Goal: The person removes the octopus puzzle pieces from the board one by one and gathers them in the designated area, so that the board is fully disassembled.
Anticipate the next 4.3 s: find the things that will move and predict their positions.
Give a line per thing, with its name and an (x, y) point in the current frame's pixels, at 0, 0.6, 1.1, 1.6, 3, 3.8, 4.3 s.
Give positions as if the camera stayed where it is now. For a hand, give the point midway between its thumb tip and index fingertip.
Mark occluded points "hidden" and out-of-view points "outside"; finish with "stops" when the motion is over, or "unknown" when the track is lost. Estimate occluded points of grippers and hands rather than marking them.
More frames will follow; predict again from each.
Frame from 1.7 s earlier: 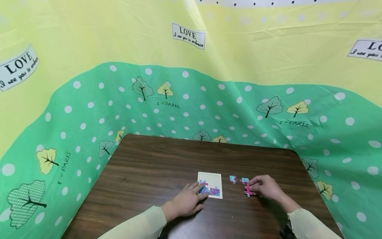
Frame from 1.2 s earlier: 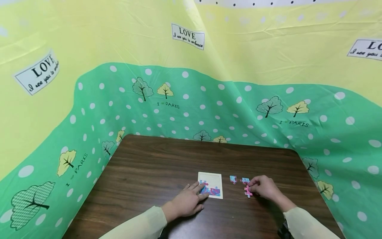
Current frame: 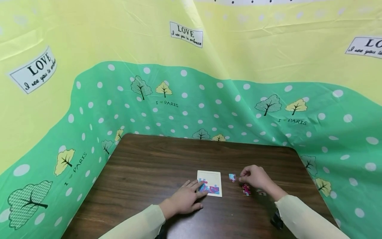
blue and pink edge puzzle piece: (202, 182) (202, 182) (202, 182) (202, 182) (203, 181) (211, 179) (225, 182)
right hand: (247, 180) (219, 180) (211, 182) (210, 184) (211, 181) (220, 178) (234, 182)

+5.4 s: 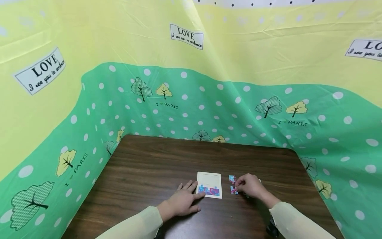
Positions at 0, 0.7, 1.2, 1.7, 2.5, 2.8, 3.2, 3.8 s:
left hand: (209, 203) (212, 201) (217, 206) stops
right hand: (243, 189) (238, 188) (222, 191) (220, 192) (221, 193) (220, 193) (221, 192) (224, 188)

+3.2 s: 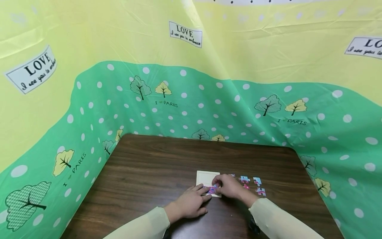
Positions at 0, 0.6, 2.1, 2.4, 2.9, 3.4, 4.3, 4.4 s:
purple and blue corner puzzle piece: (214, 189) (217, 188) (264, 203) (264, 203) (264, 203) (264, 202) hidden hidden
right hand: (220, 190) (223, 186) (271, 201) (270, 201) (270, 200) (269, 200) (233, 187) (228, 187)

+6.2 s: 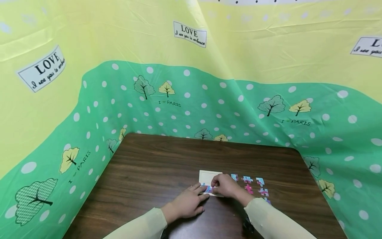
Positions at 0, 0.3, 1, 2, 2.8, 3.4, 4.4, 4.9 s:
blue and purple edge puzzle piece: (209, 189) (209, 190) (209, 188) (231, 189) (249, 197) (251, 201) stops
right hand: (219, 190) (219, 191) (219, 190) (239, 188) (257, 198) (260, 202) (260, 201) (242, 191)

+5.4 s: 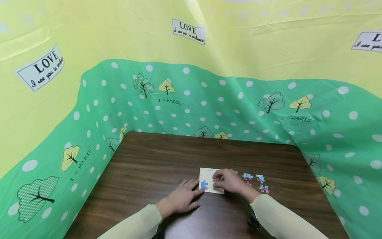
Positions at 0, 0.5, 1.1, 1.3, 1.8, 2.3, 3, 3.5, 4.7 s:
blue corner puzzle piece: (204, 185) (204, 185) (204, 185) (204, 185) (205, 184) (204, 185) (220, 184) (234, 189) (238, 196)
right hand: (219, 184) (211, 185) (211, 187) (211, 187) (211, 186) (212, 183) (226, 181) (240, 187) (244, 195)

